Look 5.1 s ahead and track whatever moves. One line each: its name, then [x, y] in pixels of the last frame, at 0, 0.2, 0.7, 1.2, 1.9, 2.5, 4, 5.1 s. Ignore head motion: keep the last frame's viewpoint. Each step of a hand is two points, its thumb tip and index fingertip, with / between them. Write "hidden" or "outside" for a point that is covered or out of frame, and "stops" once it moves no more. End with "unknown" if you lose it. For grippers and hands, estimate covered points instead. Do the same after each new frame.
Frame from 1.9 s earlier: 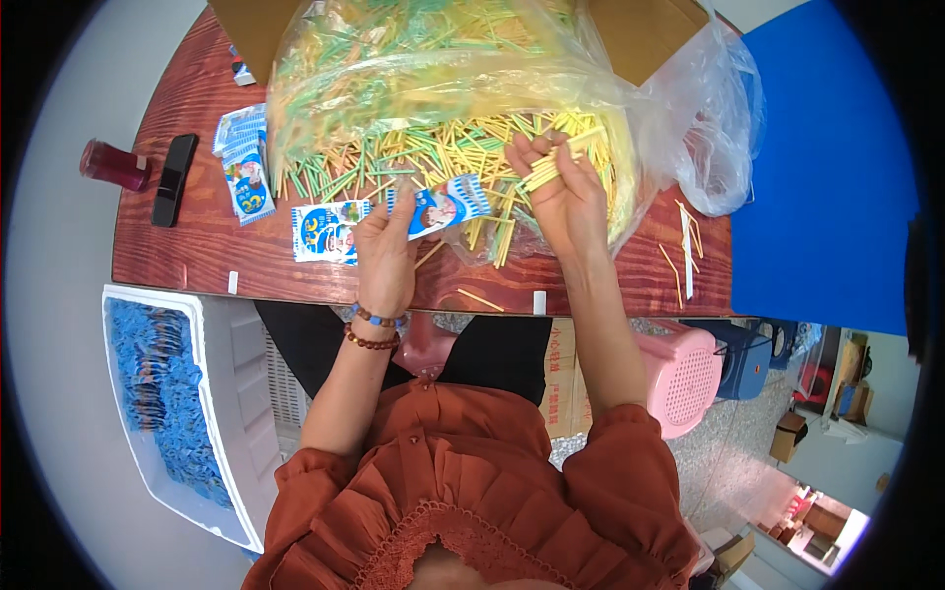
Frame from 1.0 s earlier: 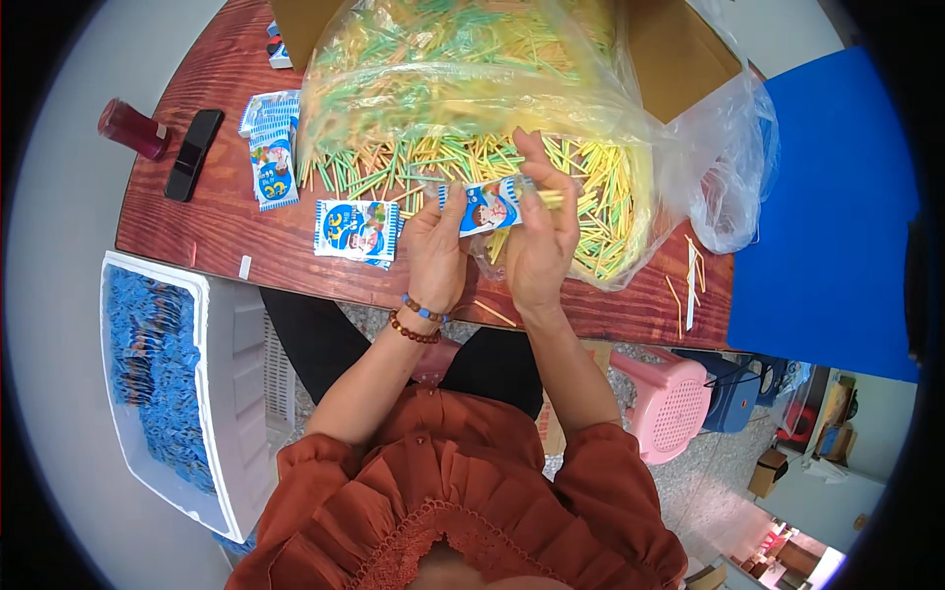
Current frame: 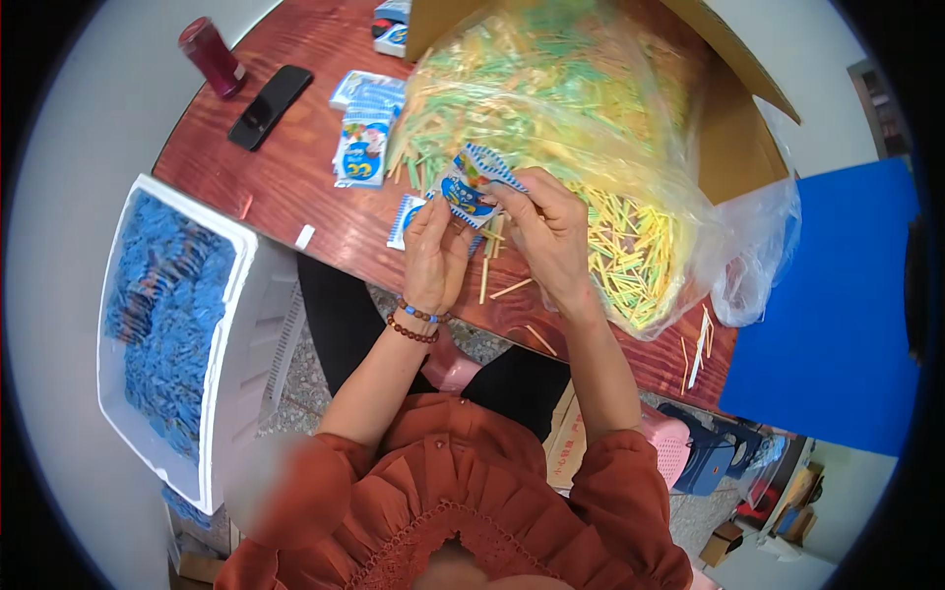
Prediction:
blue and white candy packet: [475, 186] [427, 164] [364, 155] stops
blue and white candy packet: [419, 224] [419, 224] [419, 224] [442, 212] [491, 245] [508, 247] [504, 262] [499, 254]
left hand: [435, 195]/[459, 178] [382, 190]/[401, 169] [353, 188]/[329, 173] [356, 205]/[348, 185] [480, 228]/[483, 223] [488, 221]/[496, 225] [488, 234]/[500, 245] [479, 229]/[493, 233]
right hand: [506, 184]/[493, 174] [451, 148]/[437, 147] [417, 159]/[432, 151] [476, 210]/[483, 208] [518, 245]/[525, 258] [552, 277]/[554, 260] [558, 283]/[551, 259] [616, 218]/[610, 213]

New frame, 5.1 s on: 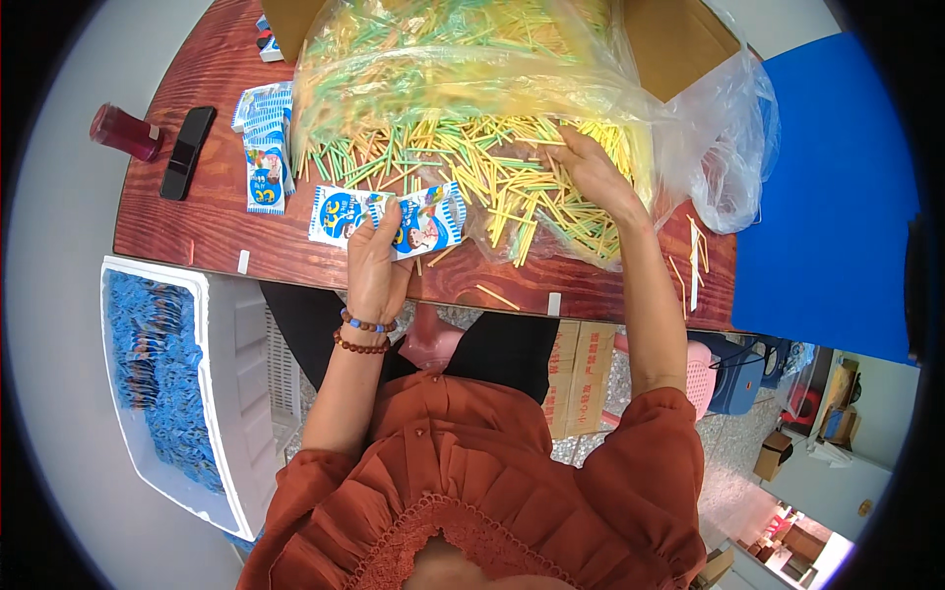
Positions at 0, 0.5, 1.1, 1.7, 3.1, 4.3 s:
blue and white candy packet: [419, 223] [443, 211] [448, 209] [451, 196] [264, 182] [266, 189]
bunch of yellow candy sticks: hidden [572, 162] [526, 170] hidden hidden hidden
left hand: [390, 204]/[407, 203] [418, 192]/[439, 192] [416, 191]/[441, 189] [418, 183]/[448, 175] [251, 220]/[242, 204] [332, 212]/[311, 190]
right hand: [550, 146]/[546, 142] [578, 152]/[568, 143] [525, 160]/[508, 149] [511, 170]/[478, 146] [274, 160]/[280, 159] [379, 192]/[388, 184]

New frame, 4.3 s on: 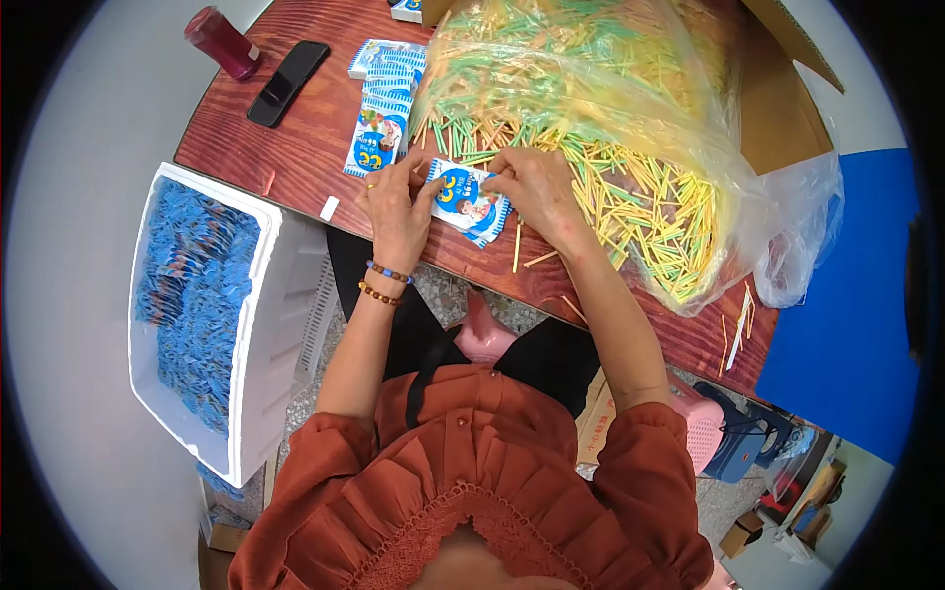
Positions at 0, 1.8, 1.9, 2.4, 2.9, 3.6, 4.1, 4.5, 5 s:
blue and white candy packet: [464, 195] [563, 219] [570, 221] [547, 226] [544, 227] [543, 220] [567, 207] [573, 206] [615, 238]
bunch of yellow candy sticks: hidden hidden hidden hidden hidden hidden [642, 219] [634, 216] [637, 193]
left hand: [438, 186]/[423, 158] [526, 191]/[541, 204] [531, 195]/[543, 207] [514, 202]/[523, 211] [510, 205]/[523, 208] [509, 200]/[518, 203] [528, 191]/[542, 200] [543, 184]/[556, 191] [592, 210]/[600, 210]
right hand: [492, 181]/[502, 176] [578, 248]/[583, 223] [577, 248]/[578, 221] [703, 195]/[699, 187] [688, 197]/[679, 181] [678, 183]/[668, 179] [654, 194]/[640, 193] [642, 198]/[625, 194] [644, 178]/[629, 170]

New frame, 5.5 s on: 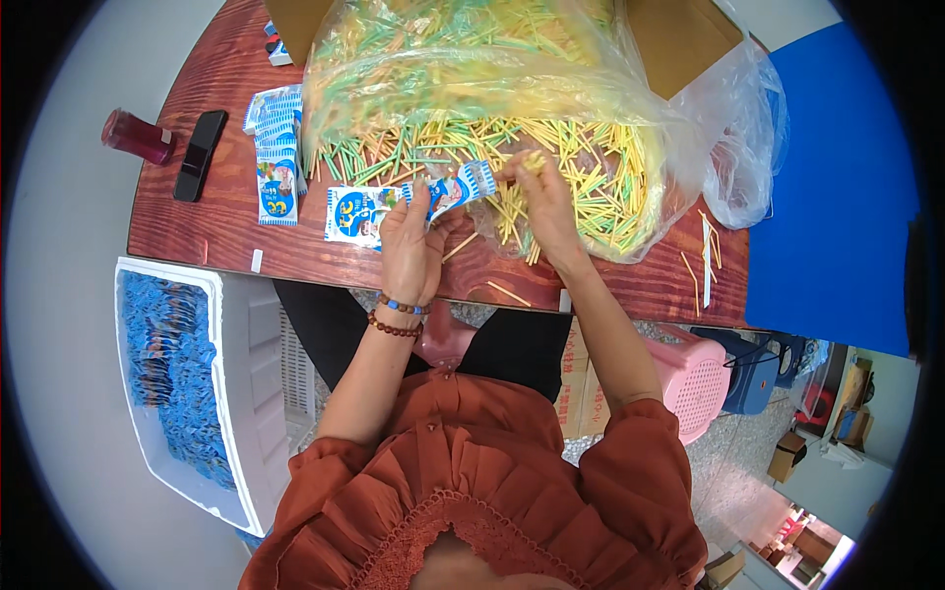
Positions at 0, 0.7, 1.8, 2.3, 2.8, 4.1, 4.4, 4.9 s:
blue and white candy packet: [452, 190] [446, 193] [466, 160] [428, 177] [429, 184] [409, 187] [402, 177] [397, 178]
bunch of yellow candy sticks: [532, 164] [517, 168] [507, 140] hidden hidden hidden hidden hidden
single yellow candy stick: hidden hidden hidden hidden hidden [458, 158] [454, 133] [431, 145]
left hand: [418, 188]/[439, 190] [415, 186]/[438, 185] [431, 158]/[456, 161] [398, 180]/[419, 181] [403, 185]/[420, 187] [383, 185]/[407, 166] [376, 182]/[403, 158] [377, 180]/[401, 158]
right hand: [521, 166]/[511, 160] [517, 158]/[507, 141] [563, 118]/[539, 114] [528, 161]/[526, 150] [547, 156]/[544, 148] [457, 164]/[445, 151] [460, 134]/[444, 123] [436, 151]/[427, 136]

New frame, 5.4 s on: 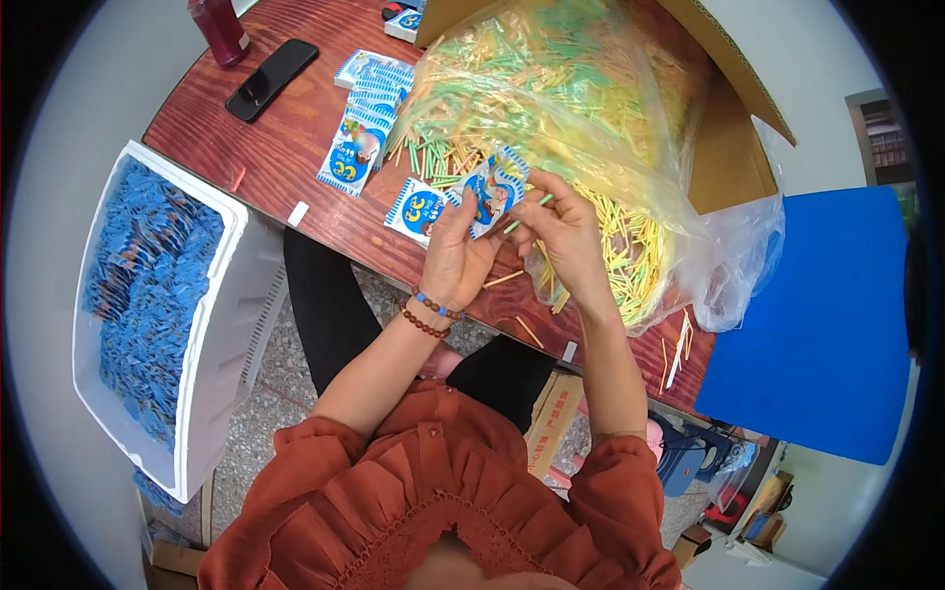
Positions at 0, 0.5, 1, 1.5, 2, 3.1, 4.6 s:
blue and white candy packet: [489, 192] [428, 181] [366, 157] [343, 156] [347, 157] stops
blue and white candy packet: [422, 212] [422, 212] [422, 212] [422, 212] [439, 214] [499, 257] [519, 270]
left hand: [470, 192]/[491, 181] [412, 188]/[421, 172] [353, 185]/[342, 166] [366, 189]/[341, 160] [360, 195]/[331, 160] [476, 233]/[476, 226] [487, 239]/[493, 256]
right hand: [524, 196]/[515, 181] [446, 186]/[441, 170] [376, 155]/[382, 161] [551, 210]/[558, 202] [461, 216]/[480, 209] [509, 259]/[500, 255] [544, 302]/[546, 278]

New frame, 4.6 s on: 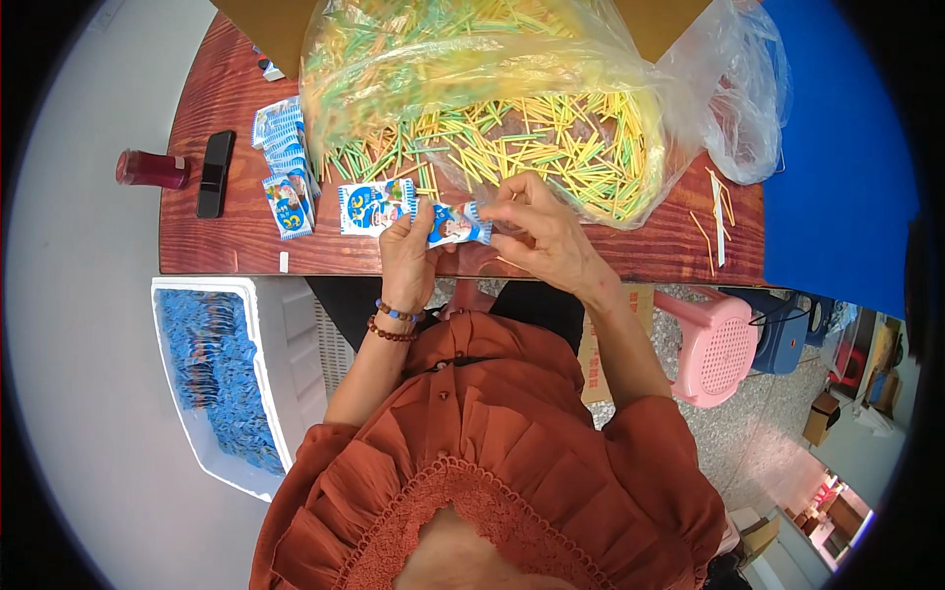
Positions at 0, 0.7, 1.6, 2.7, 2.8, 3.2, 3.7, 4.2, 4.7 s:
blue and white candy packet: [449, 224] [451, 216] [445, 218] [477, 195] [476, 197] [469, 187] [469, 176] [469, 142] [459, 132]
bunch of yellow candy sticks: hidden hidden hidden [576, 154] [558, 160] [547, 159] [520, 155] [495, 113] hidden
left hand: [426, 203]/[442, 214] [420, 199]/[442, 216] [413, 204]/[430, 214] [442, 181]/[466, 196] [442, 181]/[466, 195] [433, 178]/[458, 189] [442, 162]/[468, 168] [439, 130]/[463, 133] [424, 130]/[449, 129]
right hand: [498, 240]/[487, 216] [534, 143]/[539, 128] [552, 109]/[545, 89] [589, 139]/[560, 126] [568, 145]/[537, 132] [551, 148]/[536, 134] [514, 148]/[487, 120] [500, 112]/[484, 80] [540, 74]/[506, 53]

